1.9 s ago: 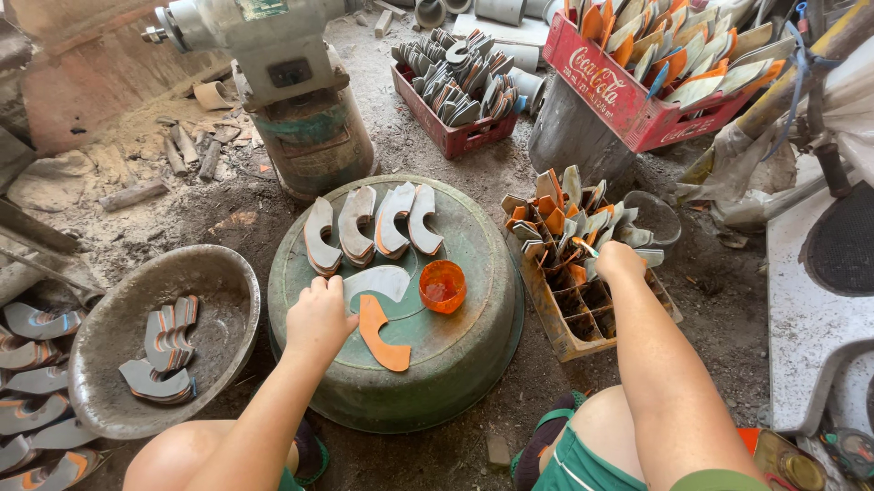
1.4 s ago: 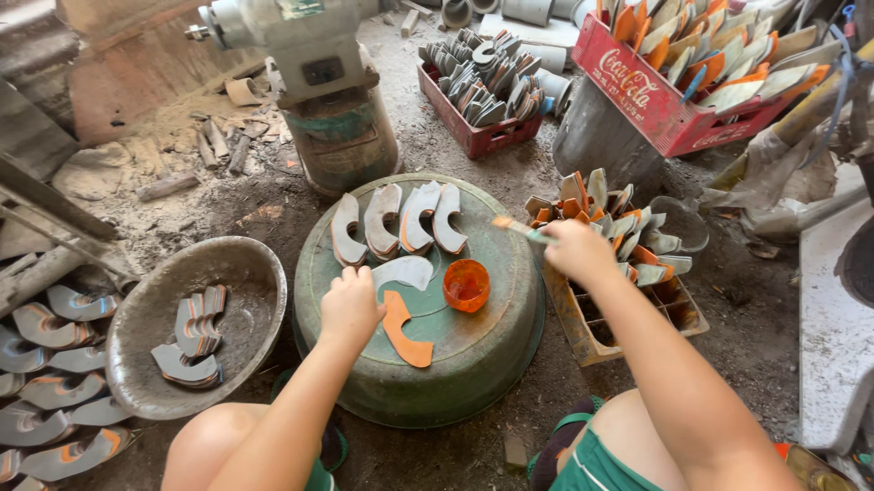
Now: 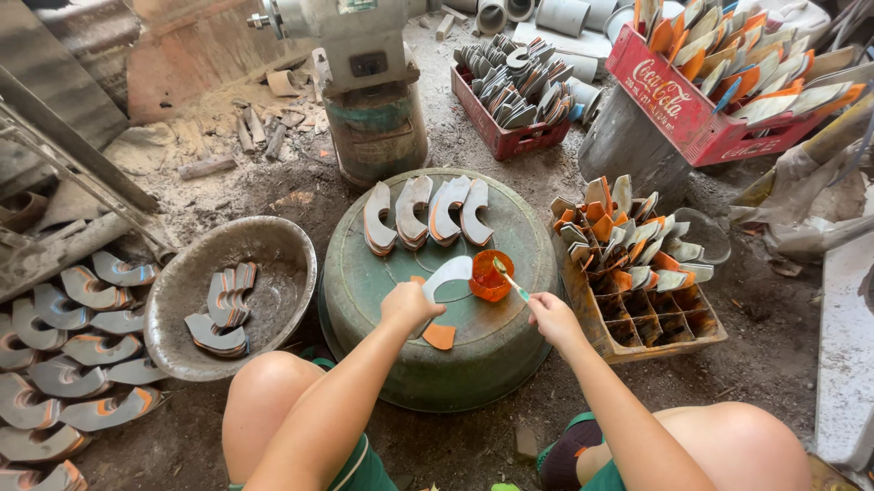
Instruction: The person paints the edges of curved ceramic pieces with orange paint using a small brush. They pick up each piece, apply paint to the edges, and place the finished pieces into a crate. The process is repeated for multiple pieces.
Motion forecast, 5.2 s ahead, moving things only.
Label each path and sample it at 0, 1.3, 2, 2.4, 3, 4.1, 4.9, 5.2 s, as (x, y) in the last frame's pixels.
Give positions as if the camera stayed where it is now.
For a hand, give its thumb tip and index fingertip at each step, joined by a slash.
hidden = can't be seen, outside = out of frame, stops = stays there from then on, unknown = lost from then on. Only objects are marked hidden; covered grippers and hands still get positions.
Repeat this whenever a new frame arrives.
green and white toothbrush: (516, 286) (487, 276) (508, 260) (491, 260) (502, 260) (482, 251) (497, 257) (501, 257)
grey curved flat piece: (448, 270) (486, 239) (477, 229) (481, 230) (472, 231) (457, 232) (466, 227) (474, 238)
left hand: (442, 311)/(420, 295) (469, 277)/(449, 254) (462, 268)/(441, 247) (464, 269)/(442, 248) (452, 271)/(432, 246) (440, 274)/(418, 234) (440, 265)/(426, 234) (448, 274)/(440, 237)
right hand: (530, 301)/(525, 301) (498, 291)/(499, 279) (517, 282)/(521, 273) (505, 281)/(505, 271) (515, 283)/(516, 274) (495, 271)/(494, 261) (516, 272)/(513, 263) (521, 271)/(517, 261)

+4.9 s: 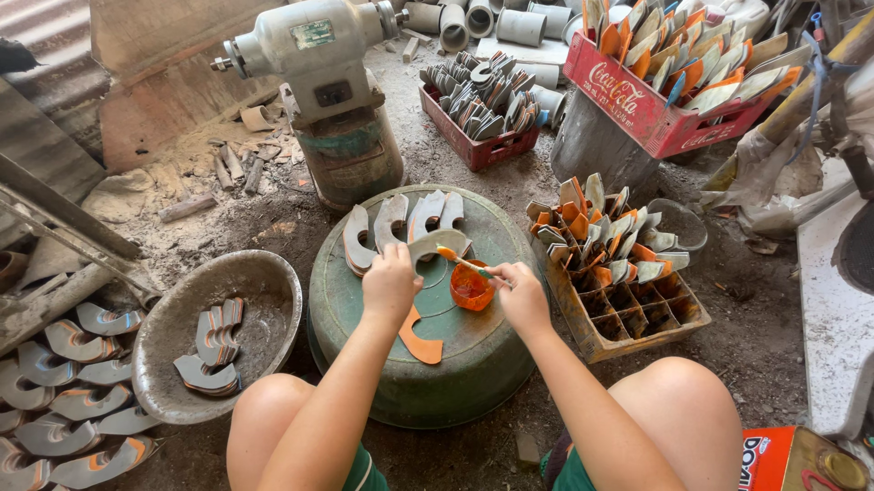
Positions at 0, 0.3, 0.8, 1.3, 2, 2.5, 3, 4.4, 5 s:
green and white toothbrush: (472, 267) (477, 267) (483, 263) (505, 254) (481, 286) (512, 278) (505, 287) (508, 270) (507, 280)
grey curved flat piece: (440, 241) (448, 252) (447, 248) (429, 280) (429, 320) (449, 319) (452, 311) (474, 320) (470, 315)
left hand: (418, 282)/(401, 252) (427, 289)/(415, 254) (427, 289)/(412, 251) (419, 274)/(435, 289) (406, 326)/(442, 319) (424, 321)/(460, 320) (424, 310)/(462, 312) (443, 312)/(479, 325) (442, 311)/(477, 324)
right hand: (492, 281)/(489, 272) (497, 279)/(493, 270) (509, 276)/(504, 268) (525, 269)/(521, 258) (499, 279)/(498, 279) (536, 284)/(535, 288) (528, 293)/(524, 284) (536, 272)/(526, 266) (533, 280)/(524, 275)

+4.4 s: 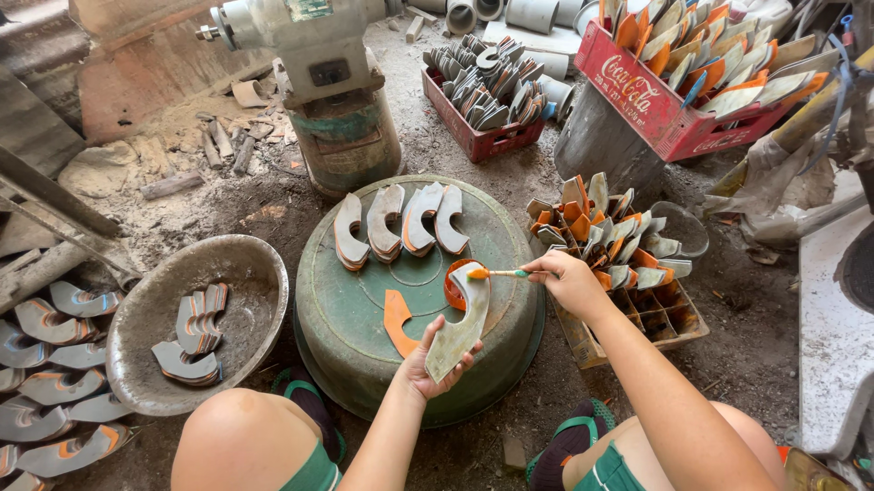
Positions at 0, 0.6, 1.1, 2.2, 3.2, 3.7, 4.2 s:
right hand: (535, 277)/(524, 270) (531, 284)/(522, 279) (532, 269)/(524, 259) (517, 283)/(512, 275) (527, 269)/(519, 260) (526, 283)/(514, 278) (516, 282)/(512, 275)

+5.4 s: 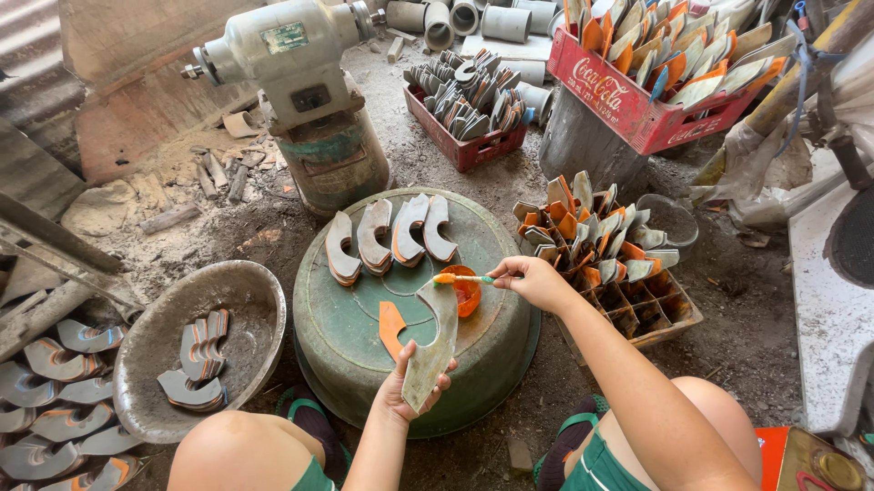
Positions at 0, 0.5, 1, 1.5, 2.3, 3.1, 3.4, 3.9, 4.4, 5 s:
green and white toothbrush: (474, 278) (466, 261) (484, 275) (460, 285) (476, 281) (456, 288) (459, 295) hidden hidden hidden
grey curved flat piece: (441, 341) (450, 345) (424, 332) (423, 333) (444, 335) (411, 297) (393, 273) (408, 245) (413, 255) (443, 240)
left hand: (410, 342)/(446, 346) (418, 344)/(452, 351) (395, 333)/(431, 336) (393, 336)/(432, 338) (412, 334)/(448, 341) (406, 308)/(405, 286) (388, 288)/(385, 261) (420, 269)/(404, 238) (425, 289)/(409, 254) (482, 295)/(425, 195)
right hand: (494, 285)/(491, 279) (492, 269)/(487, 263) (505, 276)/(504, 271) (481, 277)/(479, 279) (503, 288)/(500, 281) (478, 284)/(478, 285) (472, 289)/(472, 287) (451, 300)/(447, 283) (441, 320)/(440, 304) (500, 306)/(518, 271)

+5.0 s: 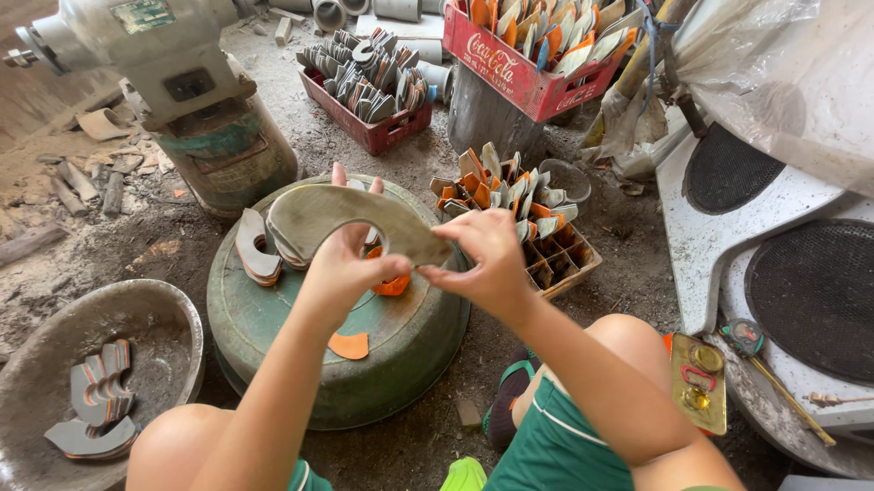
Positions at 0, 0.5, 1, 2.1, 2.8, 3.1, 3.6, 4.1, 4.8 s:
grey curved flat piece: (358, 213) (515, 228) (497, 247) (493, 245) hidden hidden hidden hidden hidden
left hand: (403, 261)/(335, 171) (359, 308)/(333, 260) (312, 351)/(272, 274) (328, 362)/(285, 292) (329, 366)/(286, 296) stops
right hand: (423, 271)/(435, 234) (544, 247)/(556, 228) (515, 253)/(520, 248) (506, 250)/(512, 244) (501, 240)/(507, 237) (484, 250)/(498, 238) (481, 249)/(497, 236) stops

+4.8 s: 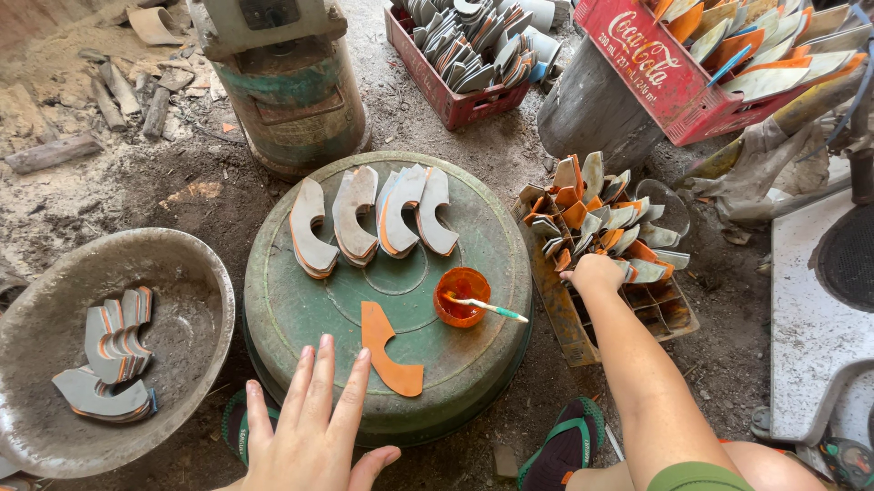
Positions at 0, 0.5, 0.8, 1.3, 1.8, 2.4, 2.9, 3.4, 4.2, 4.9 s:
left hand: (392, 459)/(361, 349) (392, 459)/(364, 353) (395, 459)/(365, 352) (395, 459)/(367, 353) (397, 459)/(371, 356) (398, 458)/(370, 358) (427, 412)/(434, 361) (573, 302)/(566, 288) (563, 281)/(560, 273) (553, 281)/(550, 277)
right hand: (559, 275)/(587, 276) (560, 283)/(586, 278) (562, 275)/(584, 273) (562, 277)/(584, 270) (568, 276)/(584, 269) (567, 279)/(585, 266) (556, 269)/(575, 272) (567, 273)/(569, 272) stops

